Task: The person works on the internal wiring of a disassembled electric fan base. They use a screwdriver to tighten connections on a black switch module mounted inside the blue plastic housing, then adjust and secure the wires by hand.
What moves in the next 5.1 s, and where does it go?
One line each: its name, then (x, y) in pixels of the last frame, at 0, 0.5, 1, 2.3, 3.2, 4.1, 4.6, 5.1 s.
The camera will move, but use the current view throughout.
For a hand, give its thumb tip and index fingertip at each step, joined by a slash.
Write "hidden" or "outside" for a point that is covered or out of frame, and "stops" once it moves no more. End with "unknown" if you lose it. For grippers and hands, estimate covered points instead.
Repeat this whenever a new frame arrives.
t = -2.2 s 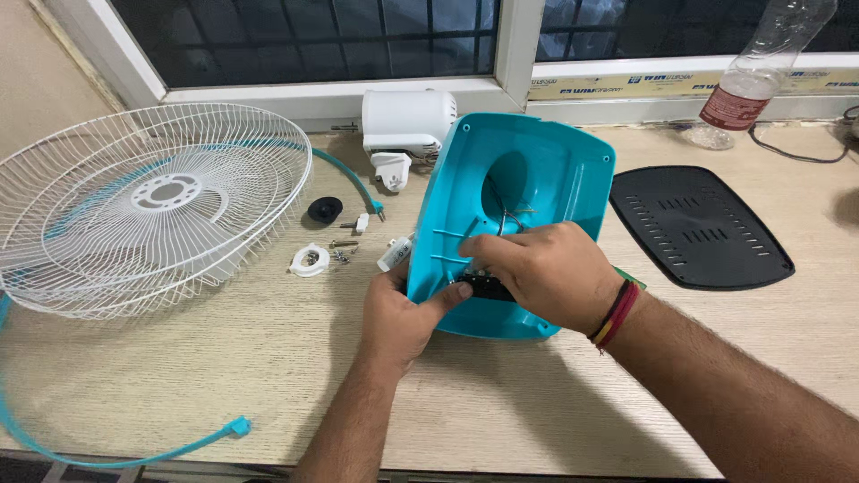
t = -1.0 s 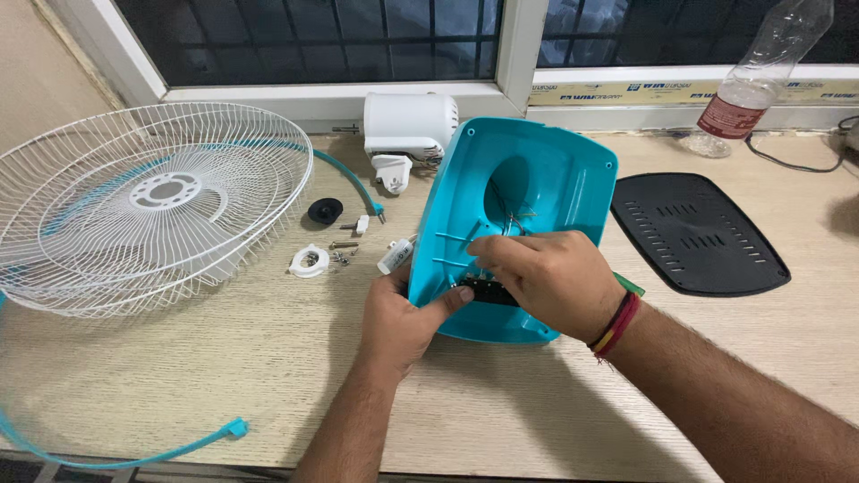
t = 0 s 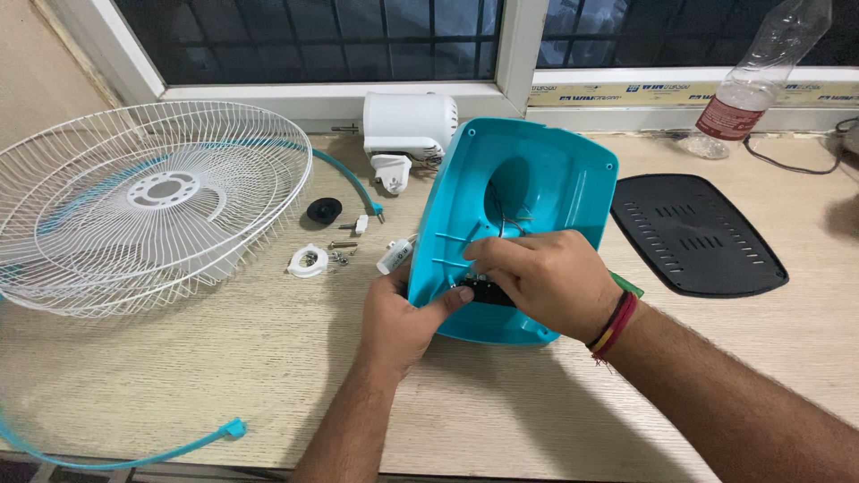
thin fan wires: (503, 227) (502, 229) (502, 225) (502, 224) (502, 216) (498, 209) (498, 215) (499, 220)
left hand: (470, 292)/(457, 271) (470, 292)/(457, 272) (470, 292)/(454, 263) (472, 292)/(457, 266) (473, 291)/(458, 271) (472, 294)/(458, 262) (472, 295)/(456, 265) (459, 282)/(399, 232)
right hand: (482, 269)/(473, 258) (483, 270)/(476, 264) (481, 275)/(461, 256) (485, 276)/(475, 257) (479, 272)/(482, 269) (486, 273)/(470, 251) (486, 274)/(481, 272) (488, 274)/(493, 260)

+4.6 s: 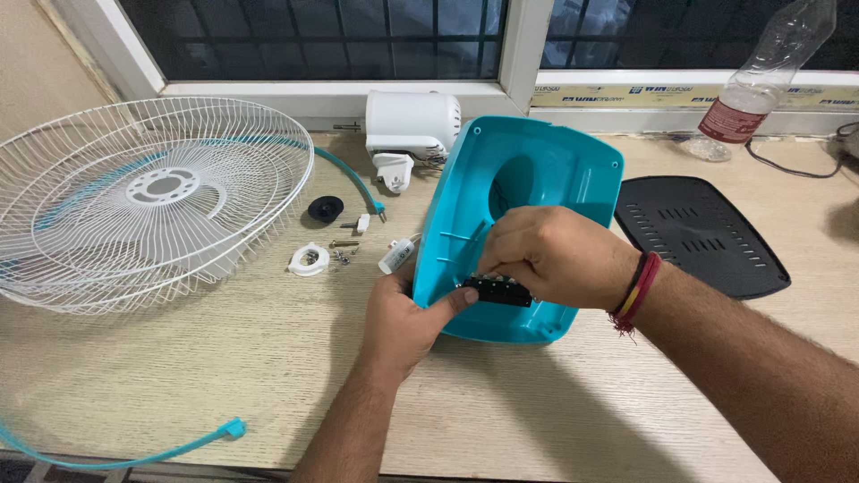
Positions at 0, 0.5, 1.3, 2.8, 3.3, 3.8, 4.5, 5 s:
teal plastic fan base: (518, 229) (518, 227) (500, 230) (517, 231) stops
thin fan wires: (502, 213) (503, 219) (484, 230) (512, 219) stops
left hand: (474, 293)/(459, 264) (462, 280)/(402, 230) (450, 280)/(452, 270) (483, 293)/(434, 225) stops
right hand: (489, 272)/(484, 270) (491, 273)/(497, 258) (473, 284)/(481, 268) (497, 269)/(480, 250) (492, 269)/(483, 253) (495, 273)/(483, 255) (498, 263)/(486, 254) (502, 264)/(486, 259)

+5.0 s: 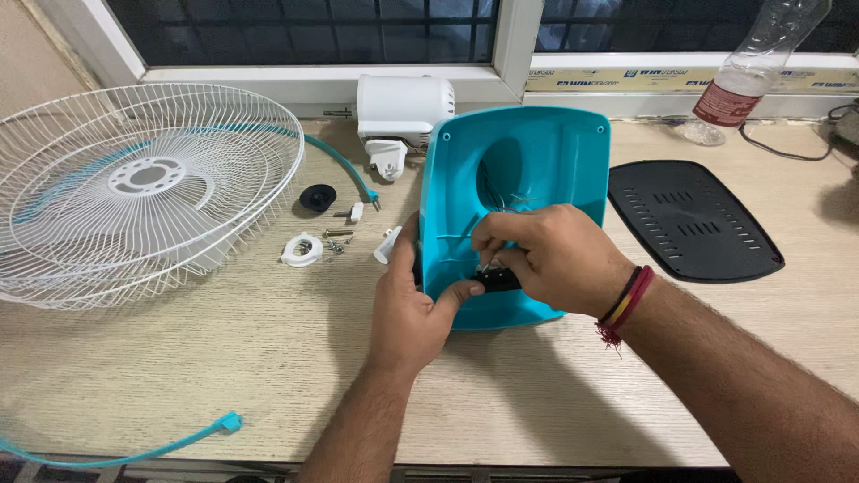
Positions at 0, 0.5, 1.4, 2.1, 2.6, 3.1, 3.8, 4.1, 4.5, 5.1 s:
teal plastic fan base: (514, 217) (509, 216) (509, 217) (508, 216) (511, 215) (505, 212) (503, 215) (503, 213) (494, 220) (494, 217)
thin fan wires: (506, 204) (508, 211) (494, 208) (486, 201) (484, 199) (517, 207) (504, 221) (498, 219) (492, 225) (481, 232)
left hand: (481, 283)/(428, 213) (479, 281)/(428, 210) (484, 287)/(431, 212) (485, 284)/(426, 210) (486, 284)/(431, 209) (477, 277)/(429, 209) (466, 267)/(456, 211) (480, 267)/(497, 234) (489, 267)/(485, 260) (495, 263)/(483, 263)
right hand: (498, 253)/(482, 248) (502, 252)/(488, 246) (502, 271)/(507, 242) (501, 268)/(496, 234) (487, 270)/(492, 236) (534, 250)/(526, 237) (530, 243)/(537, 214) (519, 253)/(535, 231) (509, 245)/(520, 239) (504, 255)/(495, 249)

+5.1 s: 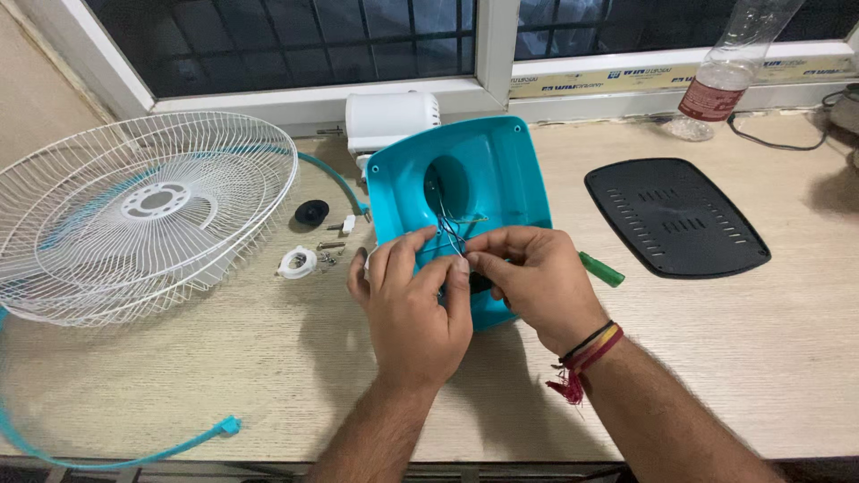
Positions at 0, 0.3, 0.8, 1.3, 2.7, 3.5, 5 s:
teal plastic fan base: (462, 223) (464, 226) (464, 226) (464, 226) (478, 224) stops
thin fan wires: (452, 237) (455, 240) (455, 234) (459, 237) (472, 222) (470, 227) (469, 230)
left hand: (463, 265)/(456, 266) (466, 279)/(456, 266) (463, 284)/(449, 245) (449, 276)/(454, 260) (476, 296)/(445, 255) (463, 292)/(441, 262) (463, 292)/(441, 263)
right hand: (475, 258)/(468, 253) (472, 260)/(469, 251) (468, 265)/(461, 260) (475, 255)/(478, 251) (489, 263)/(480, 260) (488, 277)/(480, 233) (484, 278)/(484, 246)

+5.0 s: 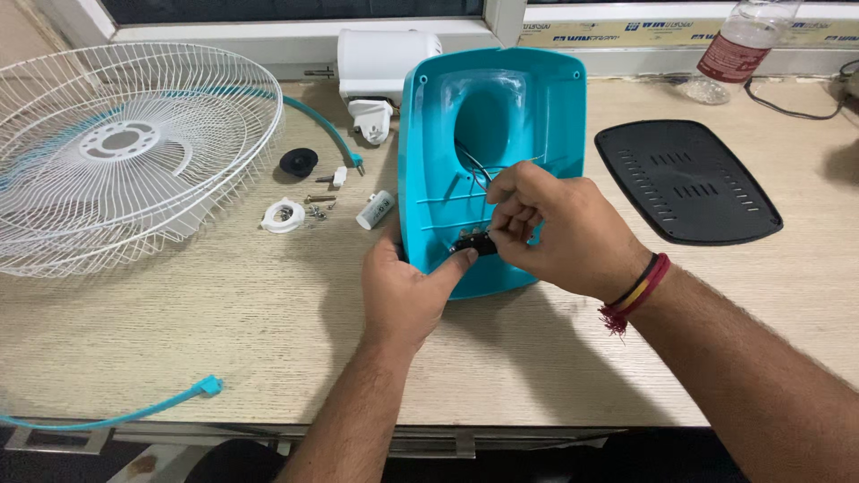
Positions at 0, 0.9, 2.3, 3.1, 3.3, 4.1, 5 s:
left hand: (471, 253)/(447, 220) (472, 251)/(450, 221) (474, 251)/(452, 220) (474, 250)/(452, 219) (473, 249)/(453, 219) (473, 250)/(453, 217) (440, 241)/(419, 186)
right hand: (496, 237)/(498, 201) (493, 240)/(499, 203) (491, 234)/(478, 220) (503, 231)/(496, 217) (503, 229)/(504, 186) (505, 228)/(499, 189) (507, 229)/(509, 206)

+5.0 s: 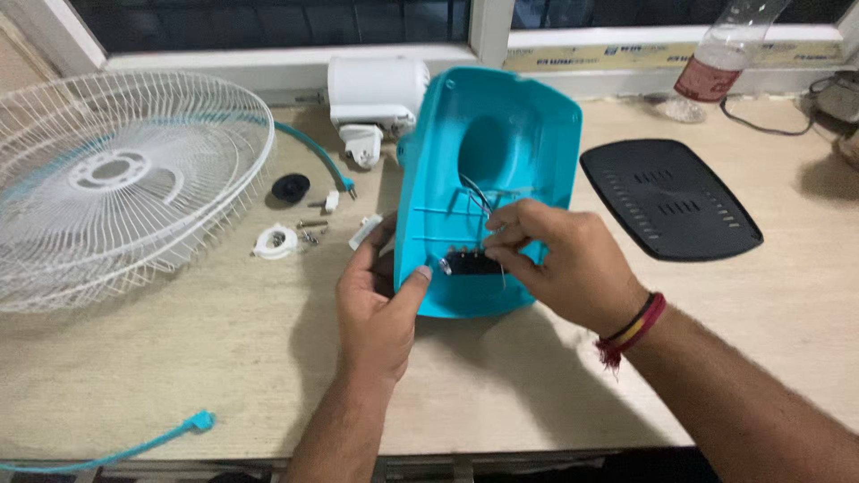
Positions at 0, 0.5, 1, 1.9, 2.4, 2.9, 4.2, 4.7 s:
teal plastic fan base: (487, 195) (476, 212) (473, 208) (476, 206) (475, 208) (473, 208) stops
thin fan wires: (481, 205) (472, 224) (474, 213) (460, 230) (457, 228) (456, 231) (467, 228) (465, 224)
left hand: (428, 266)/(407, 213) (424, 211)/(408, 187) (435, 259)/(418, 232) (439, 259)/(422, 233) (439, 259)/(422, 236) (438, 259)/(423, 239) (430, 258)/(416, 235) (419, 254)/(411, 234)
right hand: (493, 254)/(495, 231) (461, 248)/(464, 226) (455, 246)/(453, 240) (457, 237)/(458, 228) (454, 239)/(445, 219) (451, 245)/(447, 232) (489, 254)/(477, 237) (450, 271)/(445, 254)

